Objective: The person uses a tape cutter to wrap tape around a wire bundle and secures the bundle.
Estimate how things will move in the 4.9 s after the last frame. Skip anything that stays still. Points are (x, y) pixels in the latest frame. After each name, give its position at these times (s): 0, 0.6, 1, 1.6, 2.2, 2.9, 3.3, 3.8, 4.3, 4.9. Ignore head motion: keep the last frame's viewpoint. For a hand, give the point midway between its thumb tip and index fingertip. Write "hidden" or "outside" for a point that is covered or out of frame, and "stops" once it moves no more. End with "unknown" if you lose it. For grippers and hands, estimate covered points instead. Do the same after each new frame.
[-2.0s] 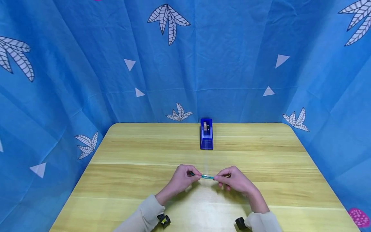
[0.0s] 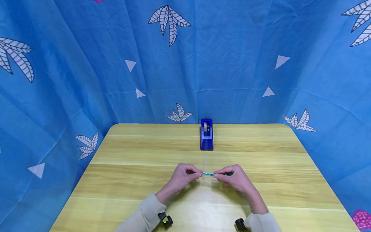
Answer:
right hand: (215, 175) (215, 178) (215, 177) (215, 175) (218, 174) (218, 172) (219, 168) stops

